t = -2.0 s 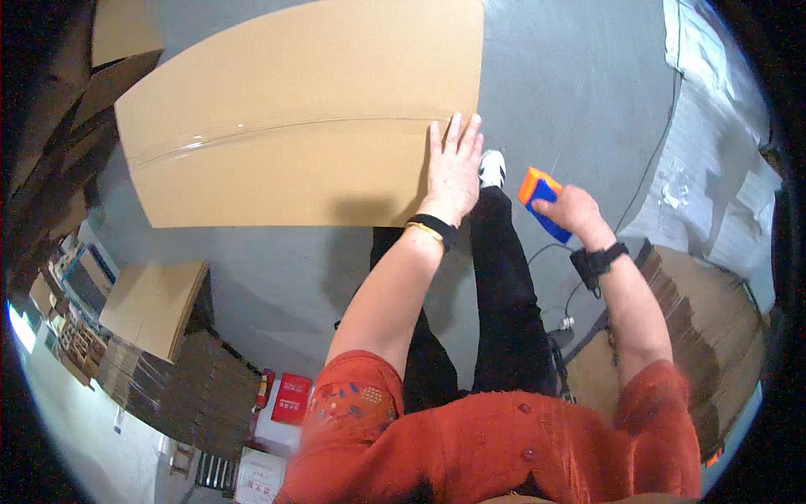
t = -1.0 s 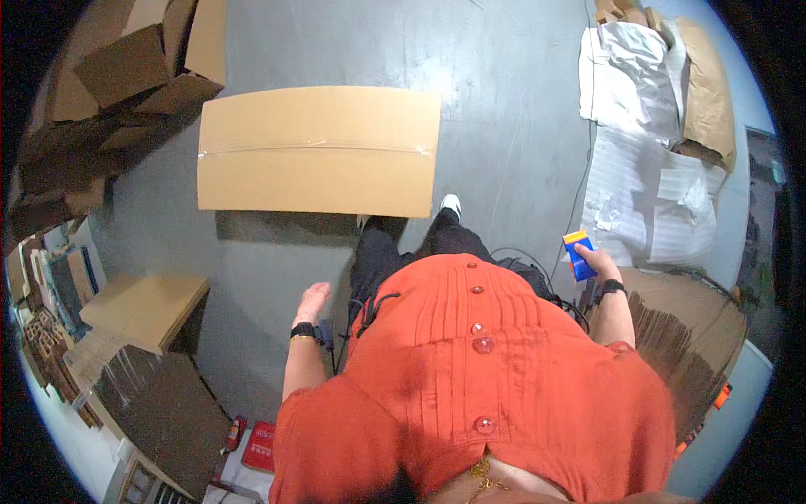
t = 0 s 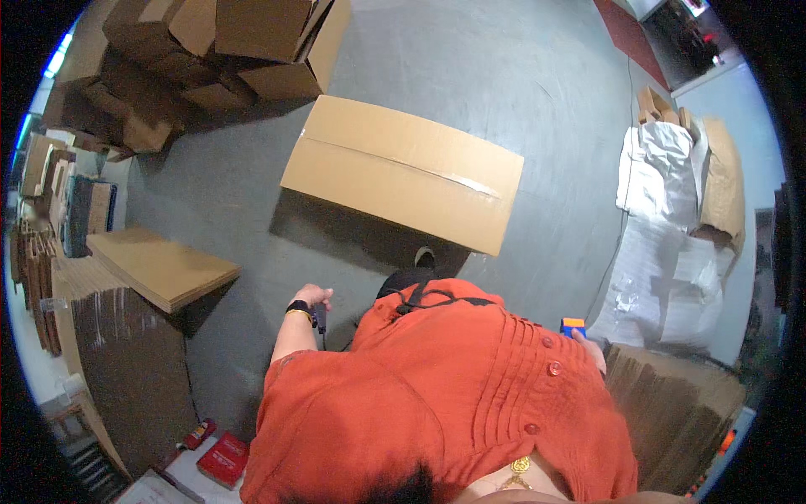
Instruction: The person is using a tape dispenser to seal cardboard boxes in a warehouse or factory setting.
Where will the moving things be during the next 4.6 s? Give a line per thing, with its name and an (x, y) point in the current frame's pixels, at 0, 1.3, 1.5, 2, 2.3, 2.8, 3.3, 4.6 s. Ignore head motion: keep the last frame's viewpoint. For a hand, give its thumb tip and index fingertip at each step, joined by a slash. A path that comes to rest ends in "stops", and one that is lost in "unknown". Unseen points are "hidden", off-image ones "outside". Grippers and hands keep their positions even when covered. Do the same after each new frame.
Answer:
blue and orange tape dispenser: (574, 331) (467, 341) (462, 335) (447, 294) (430, 282) (418, 261) (414, 272) (393, 313)
left hand: (331, 290)/(328, 304) (238, 262)/(238, 265) (254, 231)/(255, 225) (307, 183)/(311, 167) (309, 169)/(313, 152) (302, 169)/(308, 152) (329, 169)/(338, 154) (428, 197)/(436, 178)
right hand: (573, 330)/(567, 344) (467, 335)/(465, 354) (460, 327)/(467, 350) (440, 288)/(456, 309) (424, 279)/(437, 294) (410, 258)/(426, 270) (406, 267)/(424, 283) (388, 311)/(396, 323)

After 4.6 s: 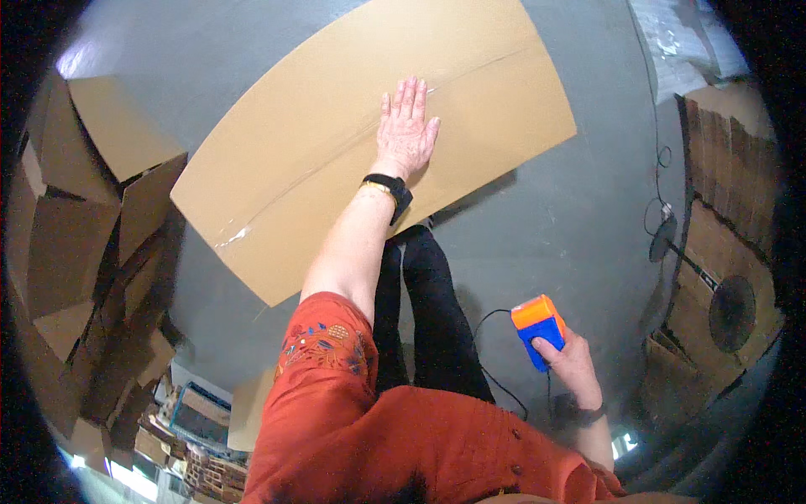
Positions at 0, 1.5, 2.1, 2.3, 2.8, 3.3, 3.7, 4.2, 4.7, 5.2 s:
blue and orange tape dispenser: (540, 330) (547, 330) (536, 327) (534, 327) (537, 312) (523, 301) (518, 304) (499, 377) (481, 468) (477, 479)
left hand: (437, 119)/(420, 83) (385, 167)/(369, 127) (429, 101)/(418, 67) (393, 114)/(377, 78) (309, 234)/(279, 215) (260, 264)/(235, 257) (275, 263)/(251, 248) (349, 326)/(385, 296) (339, 408)/(417, 403) (401, 447)/(415, 439)
right hand: (537, 342)/(549, 332) (543, 353)/(564, 319) (534, 341)/(546, 321) (533, 340)/(544, 323) (535, 328)/(548, 311) (522, 321)/(541, 294) (516, 328)/(536, 291) (492, 415)/(530, 354) outside/(516, 439) outside/(497, 447)

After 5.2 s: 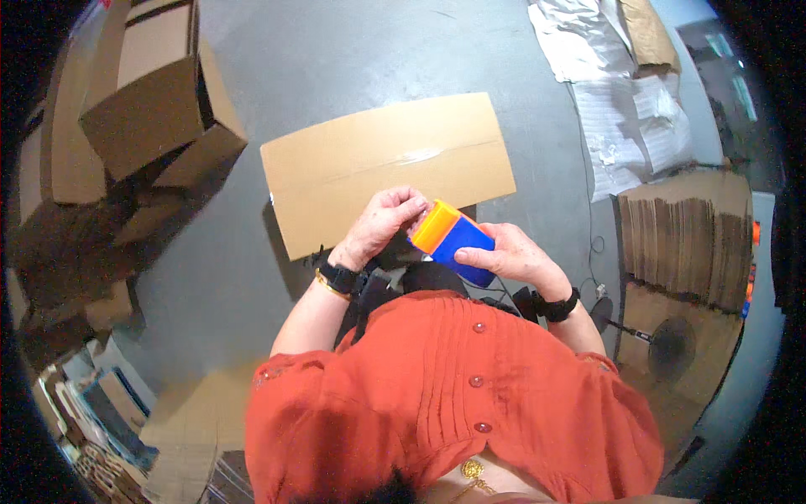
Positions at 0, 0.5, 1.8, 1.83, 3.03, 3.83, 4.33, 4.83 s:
blue and orange tape dispenser: (453, 241) (454, 238) (493, 235) (492, 232) (472, 193) (470, 190) stops
left hand: (423, 198)/(425, 210) (435, 195)/(436, 205) (441, 59)/(436, 66) (441, 60)/(436, 67) (423, 82)/(419, 85) (422, 85)/(417, 89) (424, 98)/(415, 101) (423, 88)/(418, 87)
right hand: (456, 255)/(460, 243) (457, 251)/(460, 244) (493, 238)/(495, 242) (493, 235)/(494, 240) (474, 192)/(474, 198) (471, 190)/(472, 196) (471, 188)/(472, 195) (467, 192)/(468, 200)

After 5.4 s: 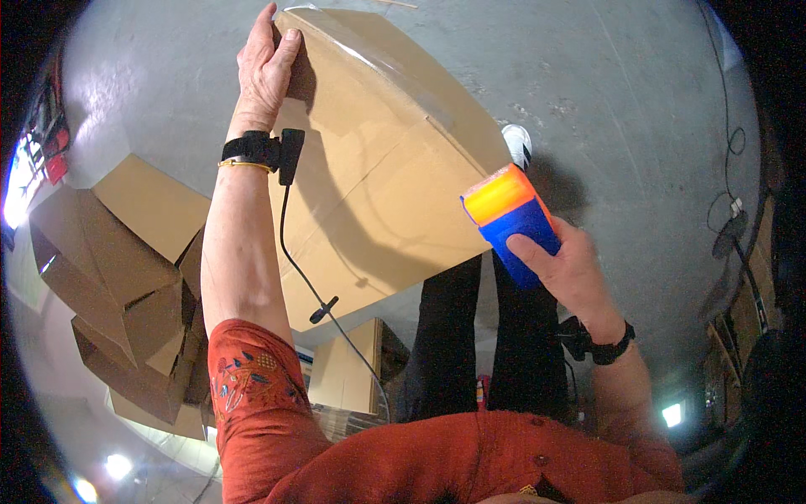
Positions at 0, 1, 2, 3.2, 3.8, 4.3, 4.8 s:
blue and orange tape dispenser: (511, 223) (517, 213) (516, 206) (522, 203) (520, 212) (520, 206) (519, 205)
left hand: (295, 24)/(274, 7) (334, 46)/outside (395, 88)/(298, 51) unknown
right hand: (511, 241)/(523, 228) (519, 225)/(527, 218) (515, 216)/(531, 220) (518, 215)/(534, 214) (516, 225)/(537, 231) (513, 216)/(529, 221) (514, 217)/(538, 227)

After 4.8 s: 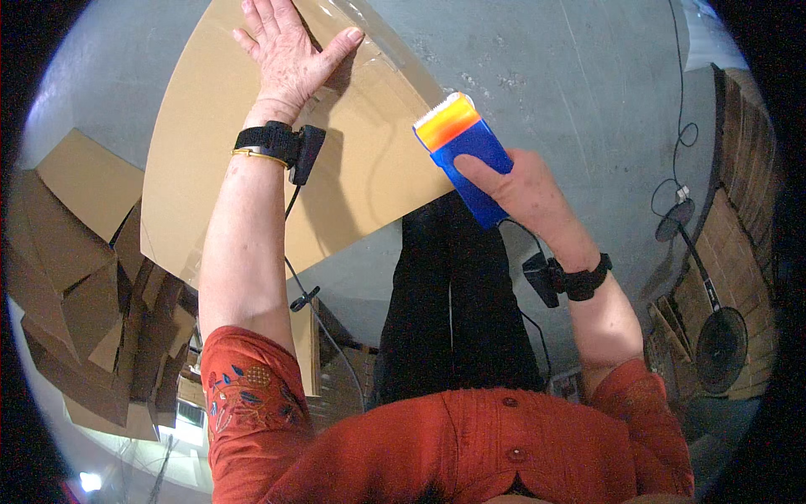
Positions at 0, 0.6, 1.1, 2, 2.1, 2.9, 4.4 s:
blue and orange tape dispenser: (465, 156) (490, 191) (485, 190) (476, 183) (476, 184) stops
right hand: (459, 165)/(483, 181) (488, 199)/(498, 207) (483, 197)/(491, 195) (477, 195)/(493, 194) (476, 196)/(492, 195) (483, 198)/(496, 197) (478, 203)/(491, 205)

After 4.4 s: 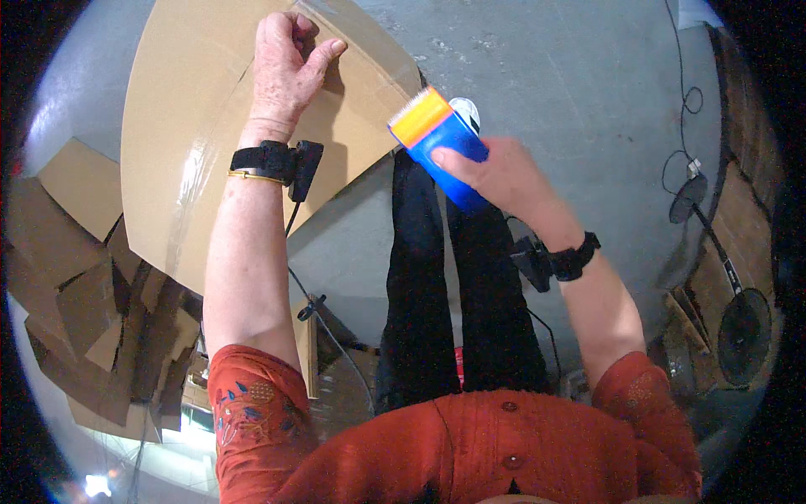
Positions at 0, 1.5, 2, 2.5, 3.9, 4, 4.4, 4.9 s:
blue and orange tape dispenser: (440, 146) (464, 159) (468, 174) (444, 151) (496, 158) (497, 156) (507, 149) (534, 132)
left hand: (342, 44)/(303, 25) (410, 115)/(332, 38) (403, 117)/(331, 36) (407, 118)/(333, 39) (416, 112)/(343, 41) (407, 97)/(336, 39) (363, 54)/(308, 16) (406, 247)/(379, 233)
right hand: (438, 158)/(462, 165) (468, 176)/(475, 167) (472, 187)/(481, 175) (427, 149)/(459, 164) (486, 150)/(505, 164) (489, 150)/(509, 166) (499, 145)/(520, 161) (523, 129)/(555, 142)

